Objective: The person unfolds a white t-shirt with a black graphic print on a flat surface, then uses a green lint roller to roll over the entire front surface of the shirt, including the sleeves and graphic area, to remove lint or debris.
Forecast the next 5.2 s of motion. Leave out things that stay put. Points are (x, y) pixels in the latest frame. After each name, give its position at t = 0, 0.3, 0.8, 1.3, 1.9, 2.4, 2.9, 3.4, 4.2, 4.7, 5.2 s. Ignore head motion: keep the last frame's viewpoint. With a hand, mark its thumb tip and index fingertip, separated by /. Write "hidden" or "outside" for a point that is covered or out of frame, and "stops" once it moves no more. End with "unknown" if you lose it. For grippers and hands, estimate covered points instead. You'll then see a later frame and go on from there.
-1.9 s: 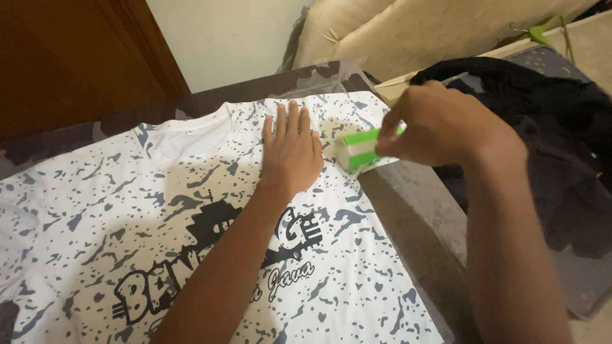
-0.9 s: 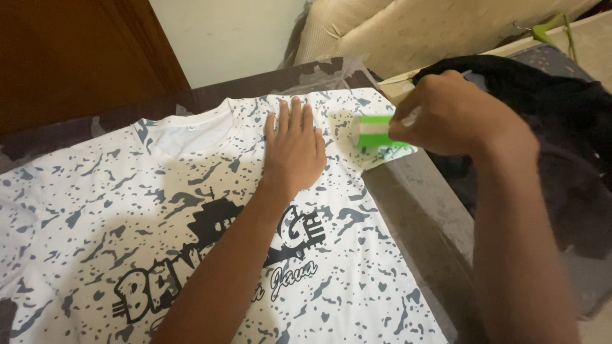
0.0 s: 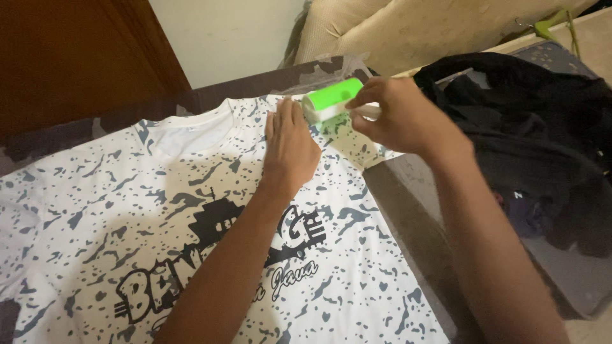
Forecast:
green lint roller with white handle: (337, 103) (344, 118) (339, 108) (327, 187) (285, 109) (325, 174) (284, 122) (280, 102) (274, 102) (272, 161) (252, 116)
left hand: (307, 135)/(294, 102) (302, 135)/(291, 102) (291, 122)/(281, 98) (270, 152)/(266, 126) (261, 163)/(253, 138) (262, 164)/(253, 139) (258, 164)/(251, 140) (261, 164)/(242, 135) (253, 167)/(239, 137) (241, 162)/(227, 135) (237, 161)/(226, 134)
right hand: (352, 120)/(347, 107) (366, 135)/(360, 119) (357, 130)/(350, 115) (340, 188)/(335, 171) (293, 119)/(295, 112) (326, 152)/(327, 143) (297, 129)/(296, 120) (285, 119)/(284, 111) (280, 117)/(281, 111) (279, 152)/(284, 138) (265, 133)/(265, 121)

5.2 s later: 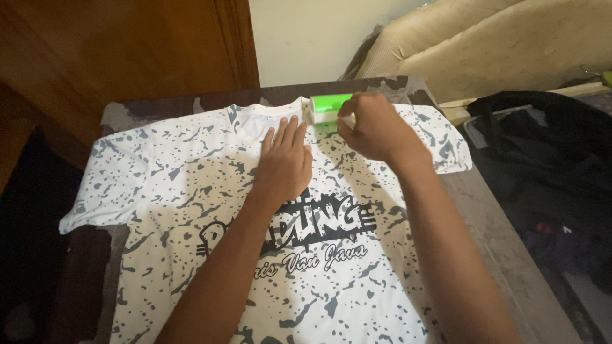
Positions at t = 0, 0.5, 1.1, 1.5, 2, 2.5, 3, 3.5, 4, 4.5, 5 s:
green lint roller with white handle: (333, 109) (335, 99) (332, 101) (335, 136) (340, 152) (333, 128) (330, 137) (333, 145) (339, 172) (355, 208) (362, 231)
left hand: (307, 147)/(301, 123) (310, 146)/(290, 118) (306, 146)/(287, 117) (301, 144)/(293, 119) (300, 144)/(293, 119) (302, 146)/(303, 125) (300, 146)/(305, 126) (301, 148)/(308, 131) (303, 165)/(314, 148) (313, 215)/(310, 180) (314, 243)/(313, 205)
right hand: (341, 125)/(341, 115) (335, 117)/(337, 110) (336, 121)/(335, 111) (348, 139)/(349, 130) (358, 148)/(354, 142) (348, 139)/(345, 131) (346, 143)/(342, 136) (348, 153)/(347, 147) (352, 188)/(350, 173) (360, 246)/(354, 225) (368, 280)/(365, 250)

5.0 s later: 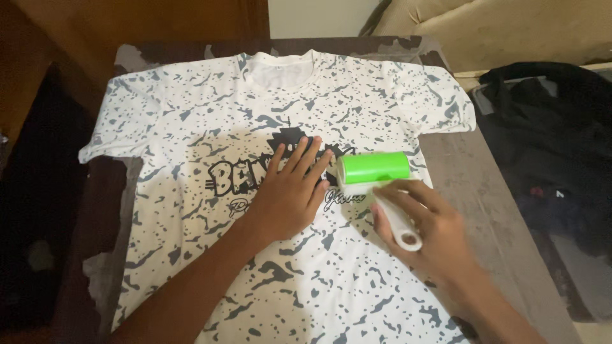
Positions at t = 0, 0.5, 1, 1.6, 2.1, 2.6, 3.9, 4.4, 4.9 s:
green lint roller with white handle: (375, 174) (378, 189) (383, 209) (381, 206) (384, 220) (389, 231) (381, 193) (382, 193) (405, 222)
left hand: (326, 187)/(327, 152) (326, 185)/(327, 153) (326, 186)/(329, 156) (327, 186)/(331, 155) (327, 186)/(331, 156) (328, 186)/(333, 156) (329, 185)/(335, 155) (329, 188)/(335, 157) (344, 207)/(351, 174)
right hand: (377, 219)/(376, 192) (384, 219)/(380, 203) (392, 232)/(386, 218) (397, 230)/(388, 224) (397, 236)/(388, 227) (412, 237)/(400, 243) (397, 233)/(395, 223) (398, 235)/(395, 224) (424, 249)/(420, 240)

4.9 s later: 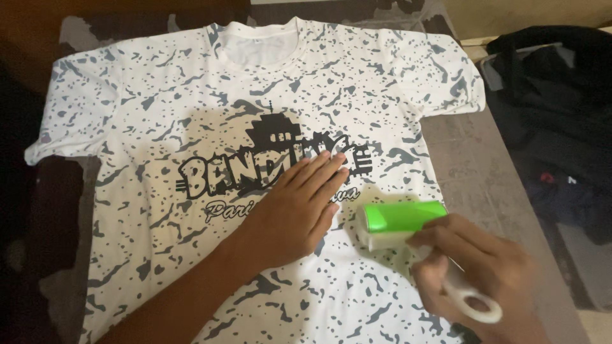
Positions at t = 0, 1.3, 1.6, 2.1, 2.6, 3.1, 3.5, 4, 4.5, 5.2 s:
green lint roller with white handle: (403, 224) (397, 162) (418, 230) (420, 167) (419, 164) (432, 221) (438, 271) (458, 341) outside outside
left hand: (333, 208)/(341, 169) (345, 215)/(336, 165) (345, 214)/(339, 166) (349, 223)/(358, 184) (354, 232)/(359, 183) (356, 238)/(363, 193) (371, 281)/(377, 230) (374, 279)/(380, 230) (384, 316)/(394, 262) (392, 337)/(399, 278)
right hand: (423, 254)/(419, 244) (413, 223)/(409, 199) (455, 241)/(439, 236) (438, 205)/(434, 191) (435, 203)/(432, 187) (450, 270)/(446, 246) (462, 332)/(455, 307) outside outside outside

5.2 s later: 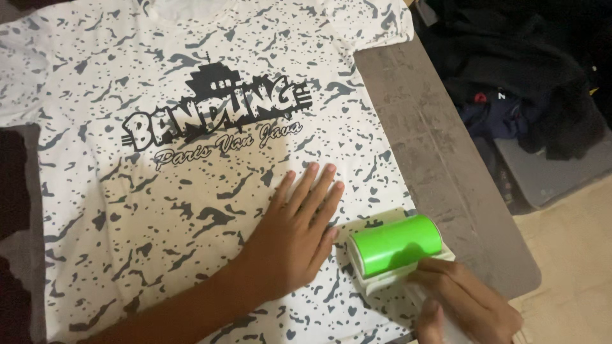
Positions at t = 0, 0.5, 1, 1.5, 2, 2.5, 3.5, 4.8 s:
green lint roller with white handle: (397, 251) (419, 306) (360, 277) (339, 246) (319, 209) (297, 164) (281, 127) (240, 72)
left hand: (336, 234)/(337, 184) (339, 309)/(340, 246) (295, 269)/(292, 216) (281, 256)/(271, 205) (268, 240)/(256, 191) (259, 218)/(245, 171) (238, 158)/(218, 114) (201, 109)/(202, 91)
right hand: (434, 296)/(420, 292) (443, 342)/(441, 332) (392, 304)/(386, 300) (377, 286)/(361, 275) (344, 258)/(338, 241) (316, 205)/(312, 185) (310, 166)/(298, 151) (262, 96)/(261, 92)

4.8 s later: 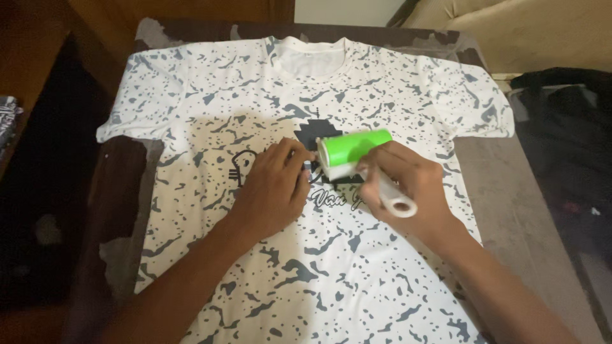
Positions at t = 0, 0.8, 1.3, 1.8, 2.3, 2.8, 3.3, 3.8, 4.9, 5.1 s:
green lint roller with white handle: (355, 155) (344, 148) (326, 121) (315, 98) (317, 89) (316, 93) (310, 104) (305, 135) (300, 142) (300, 117)
left hand: (305, 174)/(310, 159) (306, 163)/(288, 123) (301, 145)/(293, 109) (296, 141)/(284, 104) (293, 136)/(284, 103) (290, 135)/(280, 101) (278, 132)/(278, 100) (278, 136)/(280, 100) (275, 133)/(279, 98) (269, 130)/(282, 94)
right hand: (370, 181)/(368, 175) (353, 162)/(357, 156) (341, 120)/(342, 117) (325, 108)/(328, 104) (318, 110)/(324, 103) (319, 115)/(322, 108) (319, 112)/(324, 113) (320, 121)/(323, 128) (314, 130)/(320, 138) (310, 127)/(316, 127)

